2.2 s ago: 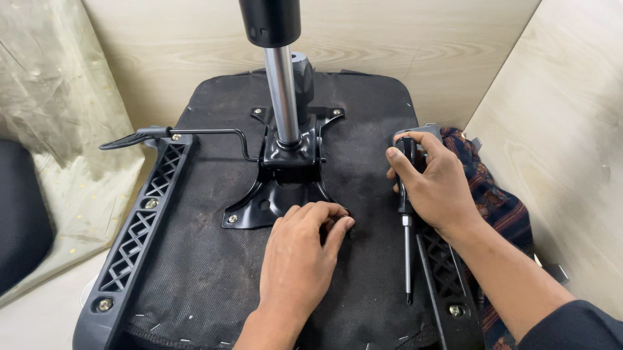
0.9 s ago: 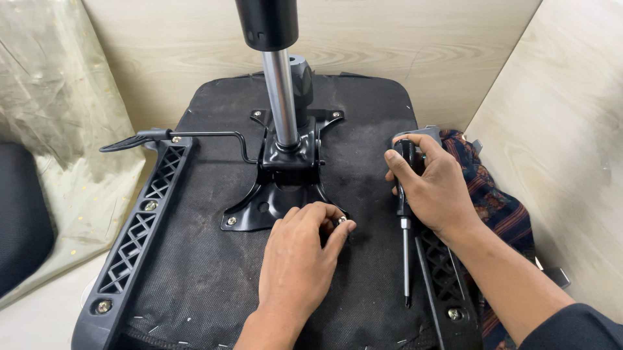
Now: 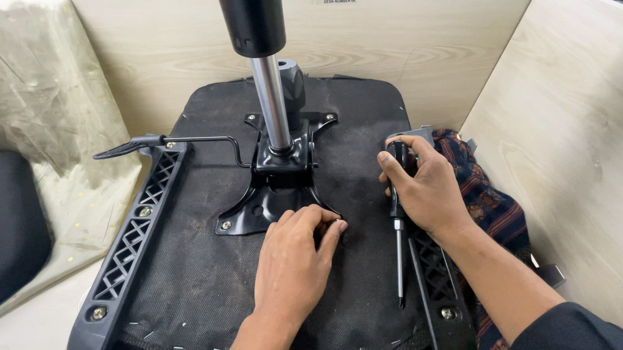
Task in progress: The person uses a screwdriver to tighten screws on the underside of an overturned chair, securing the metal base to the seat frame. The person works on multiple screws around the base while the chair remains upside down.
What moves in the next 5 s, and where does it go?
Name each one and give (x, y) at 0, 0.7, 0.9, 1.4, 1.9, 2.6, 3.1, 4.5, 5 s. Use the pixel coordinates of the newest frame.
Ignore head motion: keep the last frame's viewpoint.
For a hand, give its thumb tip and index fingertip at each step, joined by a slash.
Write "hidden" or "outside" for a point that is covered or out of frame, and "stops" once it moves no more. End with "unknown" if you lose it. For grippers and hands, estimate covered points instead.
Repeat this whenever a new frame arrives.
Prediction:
left hand: (342, 225)/(334, 225) (343, 231)/(332, 227) (341, 226)/(340, 220) (345, 227)/(335, 204) (345, 229)/(339, 213) (343, 227)/(333, 219) (343, 229)/(336, 221) (348, 232)/(337, 214) (339, 226)/(337, 221)

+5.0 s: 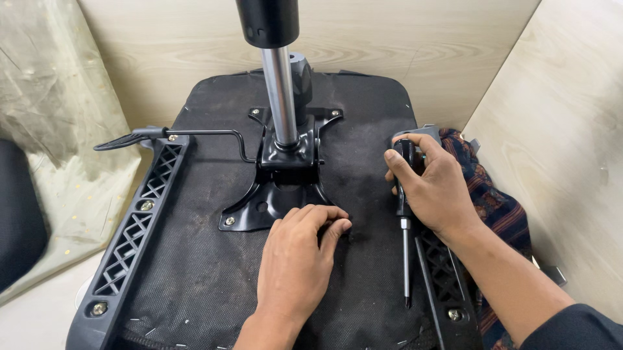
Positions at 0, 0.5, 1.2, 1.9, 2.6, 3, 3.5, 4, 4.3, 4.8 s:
left hand: (345, 223)/(343, 218) (351, 221)/(342, 218) (361, 229)/(338, 214) (349, 219)/(337, 222) (350, 224)/(341, 223) (349, 221)/(332, 229) (347, 226)/(345, 221) (356, 229)/(333, 228) (351, 240)/(348, 227) (343, 229)/(337, 220)

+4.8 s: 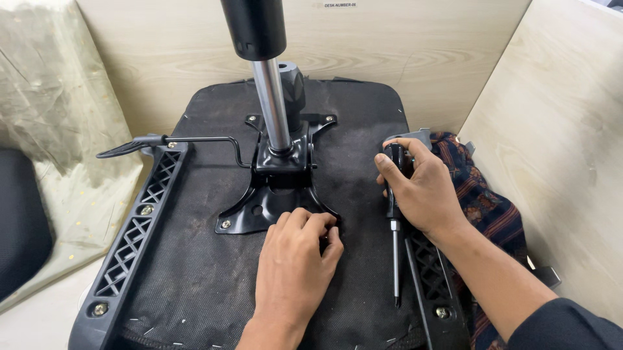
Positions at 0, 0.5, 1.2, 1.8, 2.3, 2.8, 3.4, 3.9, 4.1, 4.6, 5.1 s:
black-handled screwdriver: (394, 215) (393, 215) (395, 216) (394, 217) (365, 225) (247, 219) (245, 197) (251, 163) (243, 169) (235, 165) (233, 163)
silver screw: (338, 230) (343, 228) (378, 215) (377, 220) stops
left hand: (335, 232)/(329, 223) (344, 235)/(337, 226) (384, 228)/(371, 219) (368, 261)/(385, 239) (238, 250)/(245, 232) (222, 246)/(227, 225) (222, 242)/(225, 221) (226, 238)/(224, 219) (231, 234)/(227, 218) (227, 231)/(226, 221) (228, 227)/(228, 220)
right hand: (376, 155)/(384, 150) (375, 157)/(384, 149) (377, 158)/(385, 149) (381, 156)/(382, 150) (370, 151)/(363, 147) (260, 172)/(285, 124) (223, 215)/(239, 213) (225, 154)/(240, 163) (213, 166)/(233, 175) (198, 168)/(224, 181) (197, 166)/(226, 177)

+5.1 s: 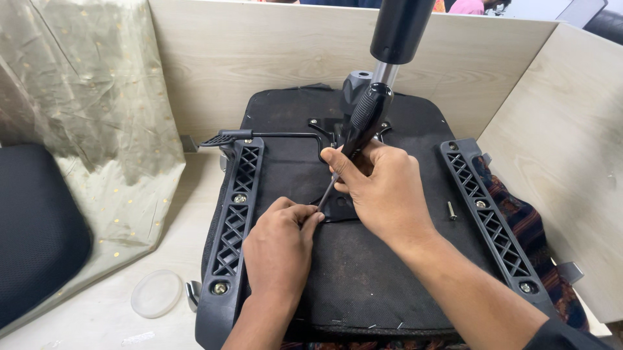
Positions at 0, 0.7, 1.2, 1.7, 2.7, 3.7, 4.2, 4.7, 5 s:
black-handled screwdriver: (349, 152) (341, 148) (336, 151) (347, 152) (338, 156) (340, 150) (345, 157) stops
right hand: (322, 152)/(332, 165) (317, 157)/(321, 168) (312, 170)/(320, 178) (324, 178)/(319, 173) (322, 171)/(334, 163) (323, 163)/(321, 156) (327, 173)/(334, 161) (324, 163)/(336, 157) (325, 164)/(330, 162)

